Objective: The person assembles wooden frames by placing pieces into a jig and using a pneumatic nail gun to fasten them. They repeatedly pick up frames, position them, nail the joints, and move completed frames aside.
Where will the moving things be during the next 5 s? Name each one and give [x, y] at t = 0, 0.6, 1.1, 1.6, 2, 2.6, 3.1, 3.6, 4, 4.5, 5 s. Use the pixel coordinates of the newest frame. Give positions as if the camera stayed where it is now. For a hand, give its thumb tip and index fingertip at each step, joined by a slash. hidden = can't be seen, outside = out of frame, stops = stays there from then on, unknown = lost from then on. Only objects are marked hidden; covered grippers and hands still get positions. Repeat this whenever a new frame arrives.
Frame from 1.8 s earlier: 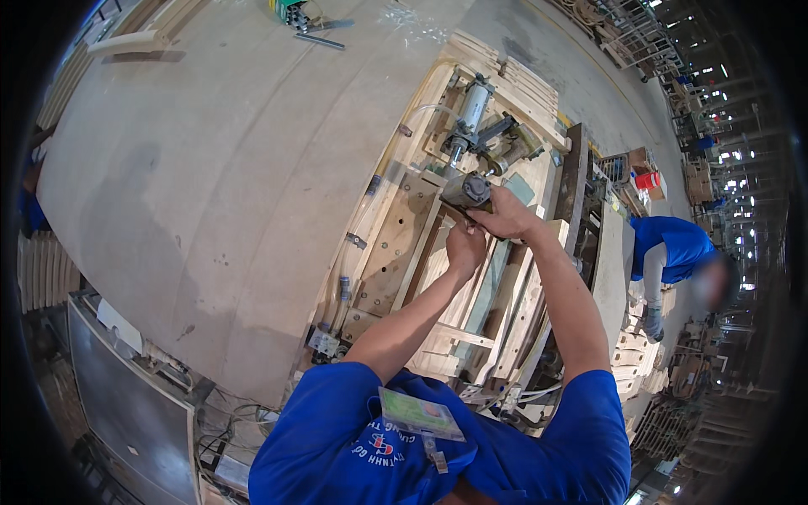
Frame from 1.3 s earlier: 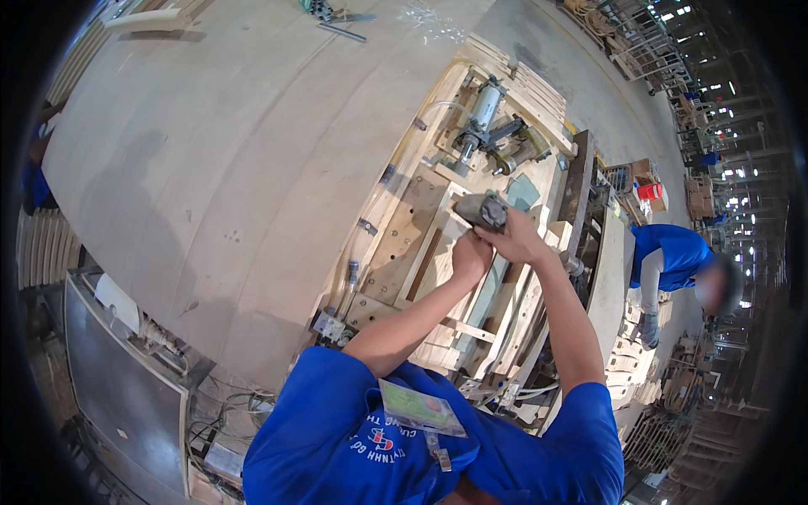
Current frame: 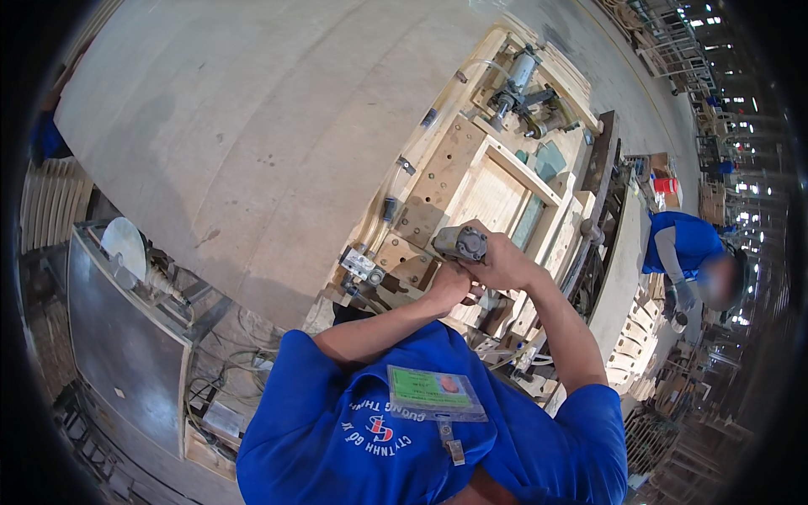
pneumatic nail gun with air hose: [461, 245] [592, 320] [595, 348] [589, 356] stops
wooden chair side frame: [492, 221] [492, 221] [492, 221] [490, 216] [492, 217] [454, 156] [128, 90] hidden hidden hidden hidden
wooden chair side frame: hidden hidden hidden hidden hidden hidden hidden outside [468, 500] [492, 500] [593, 398]
left hand: [477, 265]/[484, 270] [404, 244]/[404, 238] [456, 278]/[451, 262] [464, 280]/[467, 264] [472, 281]/[473, 265] [468, 274]/[457, 248] [152, 101]/[134, 91] [440, 147]/[436, 121] [524, 278]/[529, 265] [534, 282]/[531, 269] [457, 307]/[455, 296]
right hand: [464, 268]/[460, 237] [580, 333]/[589, 318] [592, 349]/[612, 341] [509, 365]/[504, 361] [527, 360]/[526, 355] [559, 347]/[554, 341] [536, 356]/[533, 351] [503, 424]/[511, 417] [489, 495]/[496, 492] outside [621, 422]/[617, 419]

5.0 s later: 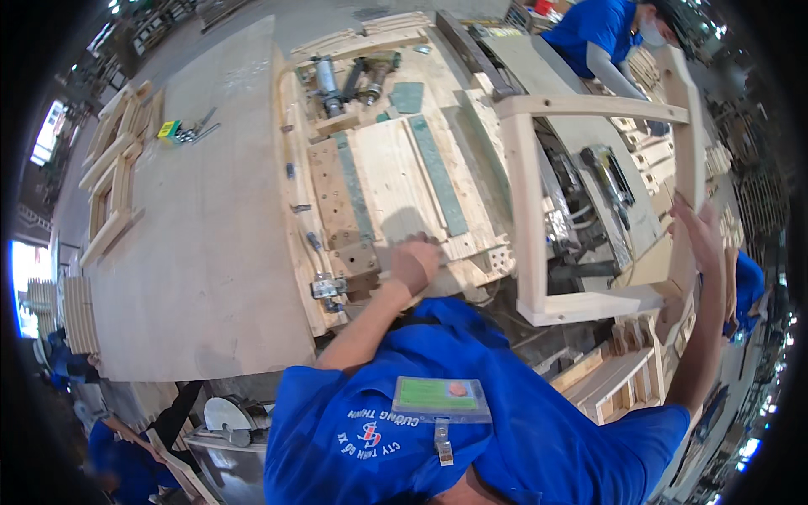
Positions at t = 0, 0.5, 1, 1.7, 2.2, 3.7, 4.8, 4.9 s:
dark mallet: [512, 115] [512, 115] [512, 115] [512, 115] [512, 115] [512, 115] [492, 117] [502, 109]
wooden chair side frame: [603, 206] [418, 161] [412, 161] [407, 169] [407, 165] [408, 166] [406, 168] [402, 170]
left hand: [438, 254]/[431, 248] [455, 241]/[450, 209] [440, 222]/[433, 210] [433, 226]/[427, 215] [426, 228]/[422, 217] [437, 196]/[434, 196] stops
right hand: [676, 198]/[674, 200] [474, 145]/[492, 154] [455, 152]/[472, 166] [455, 161]/[470, 146] [452, 221]/[447, 207] [562, 170]/[566, 155] [502, 147]/[502, 152] [513, 147]/[507, 158]

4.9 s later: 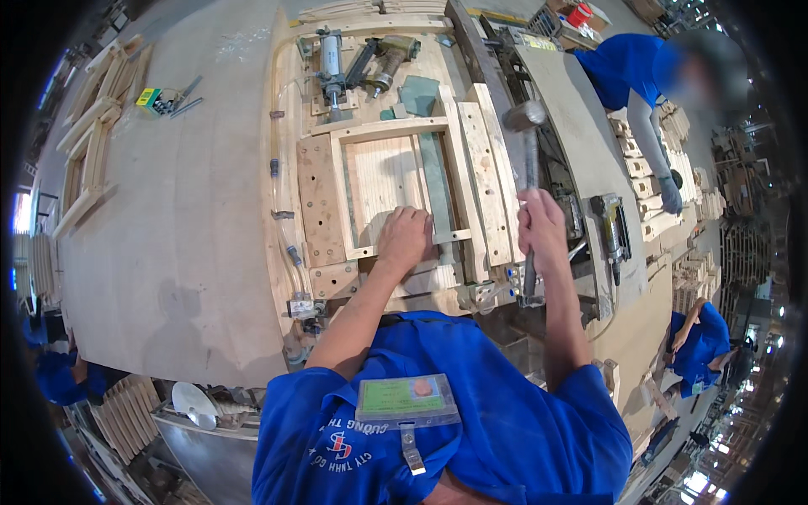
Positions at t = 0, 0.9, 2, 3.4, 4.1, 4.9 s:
pneumatic nail gun with air hose: [611, 229] [611, 229] [611, 229] [560, 254] [504, 243] [473, 124]
dark mallet: [529, 141] [660, 96] [535, 153] [514, 142] stops
left hand: [430, 217]/[425, 218] [432, 218]/[427, 218] [446, 219]/[431, 228] [511, 281]/[506, 286] [494, 259]/[481, 279] [470, 155]/[465, 164]
right hand: [531, 190]/[520, 197] [589, 126]/[556, 123] [516, 204]/[523, 212] [553, 266]/[552, 264] [495, 249]/[505, 237] [465, 128]/[478, 128]

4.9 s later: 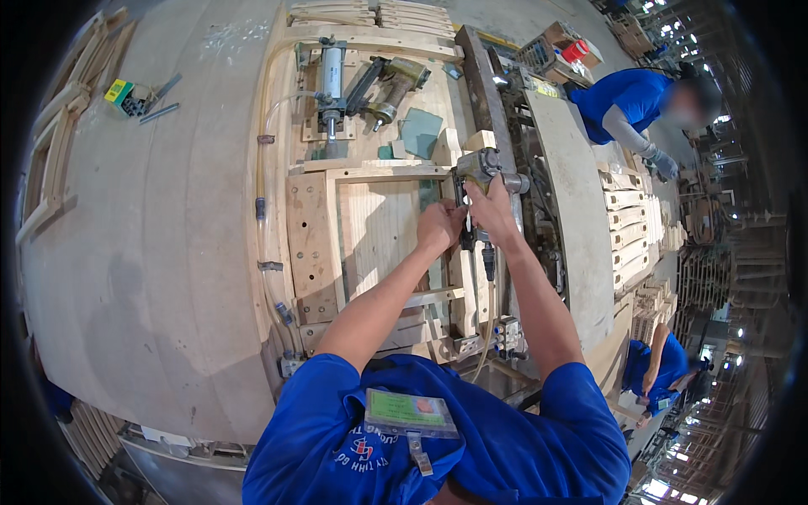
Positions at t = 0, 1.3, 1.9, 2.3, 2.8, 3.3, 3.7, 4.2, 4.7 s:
pneumatic nail gun with air hose: [477, 181] [355, 160] [382, 278] [372, 290] [369, 294] [572, 279] [593, 279] [594, 294] [594, 294]
wooden chair side frame: [396, 237] [396, 237] [396, 237] [396, 237] [396, 237] [396, 237] [396, 237] [409, 246] [438, 257]
left hand: [466, 207]/[457, 214] [382, 179]/[387, 179] [409, 284]/[420, 284] [407, 295]/[415, 289] [401, 295]/[411, 295] [302, 340]/[303, 331] [362, 347]/[352, 334] [407, 301]/[398, 284] [424, 291]/[419, 271]
right hand: [467, 182]/[478, 181] [363, 182]/[354, 151] [394, 300]/[379, 276] [383, 308]/[367, 288] [384, 312]/[374, 285] [560, 291]/[565, 273] [590, 282]/[606, 262] [504, 358]/[503, 345] [586, 495]/[580, 488]

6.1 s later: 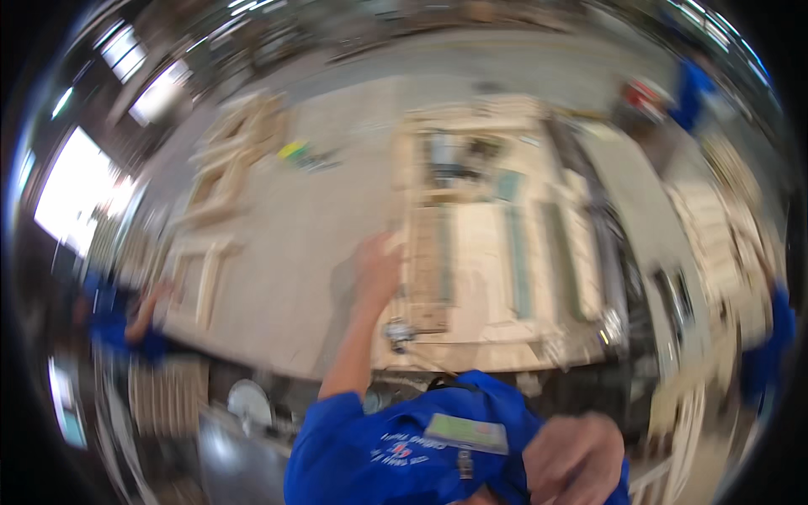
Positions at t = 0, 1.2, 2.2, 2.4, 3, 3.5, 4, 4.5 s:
wooden chair side frame: hidden [647, 500] [586, 270] [544, 252] [481, 254] stops
left hand: [389, 256]/[376, 239] [597, 353]/[598, 342] [546, 340]/[559, 323] [522, 317]/[526, 300] [480, 309]/[475, 300] [478, 314]/[475, 304] [453, 300]/[453, 291] [497, 281]/[494, 282]
right hand: outside/[542, 504] [671, 473]/[677, 464] [638, 267]/[653, 264] [587, 239]/[608, 237] [513, 241]/[528, 233] [505, 298]/[510, 286] [504, 310]/[506, 296] [608, 311]/[625, 291]

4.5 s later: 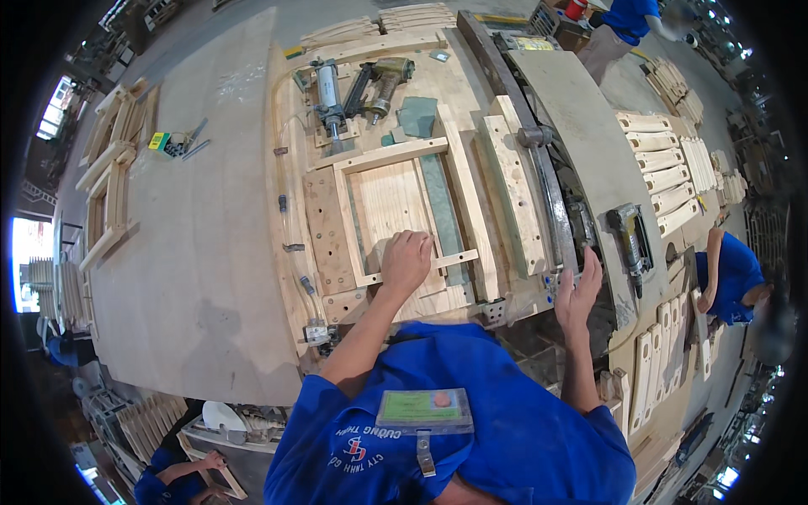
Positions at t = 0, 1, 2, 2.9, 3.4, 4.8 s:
pneumatic nail gun with air hose: [630, 240] [630, 240] [630, 240] [630, 240] [630, 240] [620, 218]
dark mallet: [539, 155] [583, 138] [505, 206] [358, 87] [458, 92] [499, 149]
left hand: [430, 238]/[426, 237] [425, 237]/[422, 237] [444, 242]/[435, 251] [454, 247]/[444, 254] [371, 362]/[378, 361] [434, 289]/[429, 284]
right hand: [566, 273]/[587, 251] [581, 205]/[560, 208] [514, 265]/[510, 289] [376, 147]/[387, 166] [478, 139]/[492, 153] [615, 236]/[631, 219]

